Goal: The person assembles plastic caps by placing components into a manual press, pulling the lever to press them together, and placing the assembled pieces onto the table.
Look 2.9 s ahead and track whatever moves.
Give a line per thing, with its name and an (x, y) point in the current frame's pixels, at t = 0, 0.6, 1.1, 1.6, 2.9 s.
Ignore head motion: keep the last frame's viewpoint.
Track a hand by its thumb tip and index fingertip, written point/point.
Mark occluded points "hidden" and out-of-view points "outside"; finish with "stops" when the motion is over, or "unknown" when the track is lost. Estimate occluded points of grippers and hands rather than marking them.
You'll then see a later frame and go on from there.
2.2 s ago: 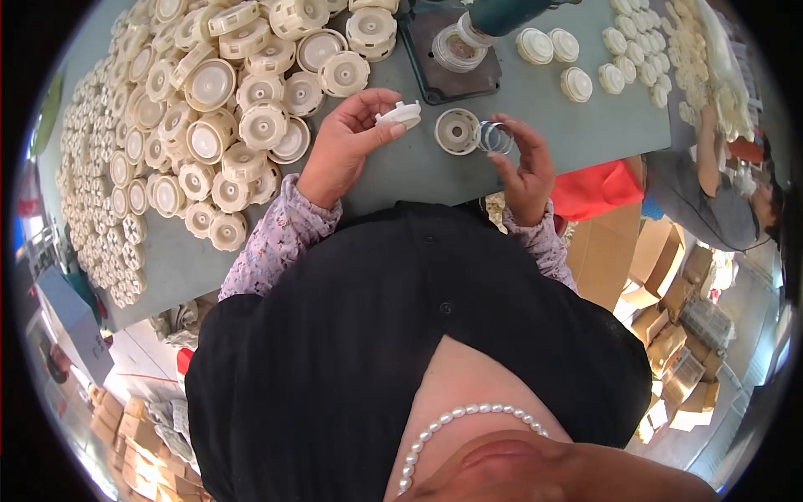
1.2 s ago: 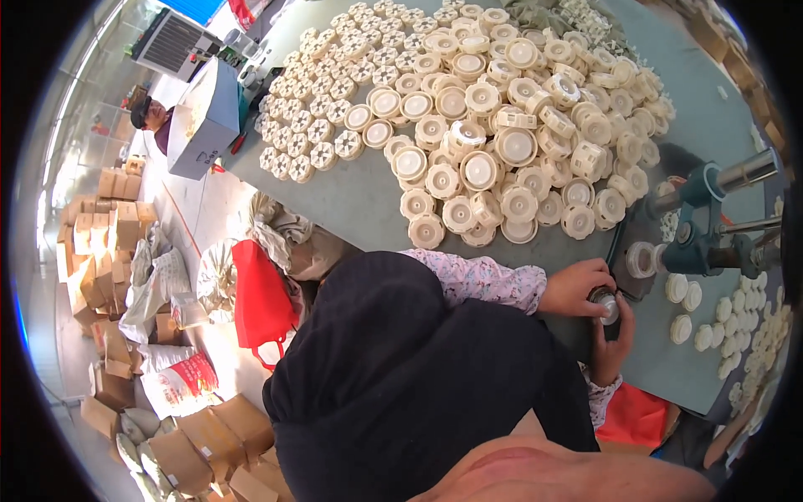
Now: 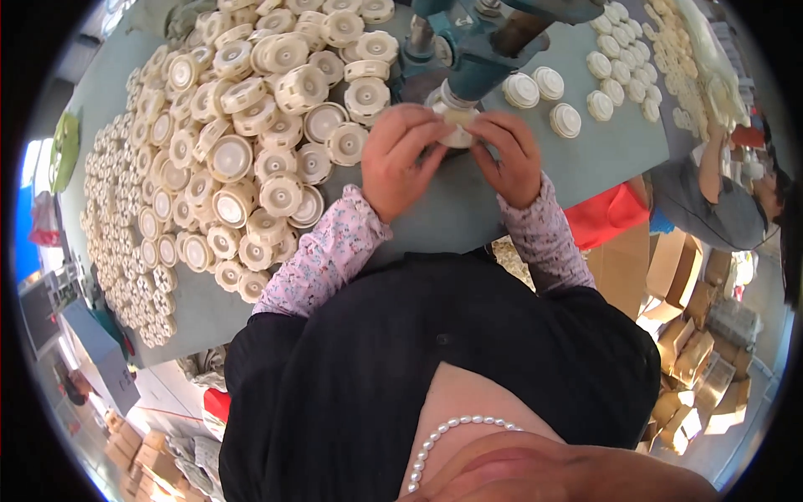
cream notched plastic cap shell: (457, 131) (448, 109) (444, 109) (444, 111) hidden
white plastic cap insert: (457, 118) (453, 103) (454, 102) (453, 101) hidden
cream plastic cap with insert: (521, 90) (521, 90) (521, 90) (521, 90) (512, 132)
left hand: (439, 144)/(447, 126) (465, 132)/(447, 78) (470, 128)/(442, 72) (455, 131)/(429, 57) (472, 135)/(428, 56)
right hand: (474, 138)/(471, 122) (555, 86)/(557, 76) unknown

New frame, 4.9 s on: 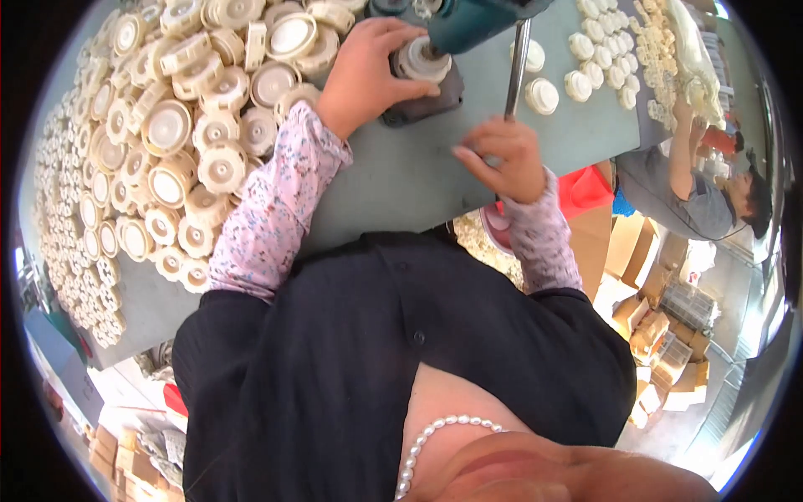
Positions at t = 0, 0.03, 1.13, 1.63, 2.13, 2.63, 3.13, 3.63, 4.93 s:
metal press lever: (517, 69) (521, 67) hidden hidden (645, 18) (617, 64) (618, 67) (622, 76) hidden
cream plastic cap with insert: (532, 56) (532, 56) (430, 63) (424, 55) (428, 57) (427, 59) (426, 56) (427, 58) hidden
left hand: (425, 87)/(420, 26) (423, 89)/(419, 30) (450, 94)/(428, 24) (436, 87)/(430, 25) (437, 89)/(438, 31) (447, 82)/(425, 29) (451, 80)/(421, 31) (439, 85)/(427, 25) (449, 107)/(414, 21)
right hand: (473, 155)/(496, 162) (477, 163)/(500, 170) (455, 89)/(449, 72) unknown

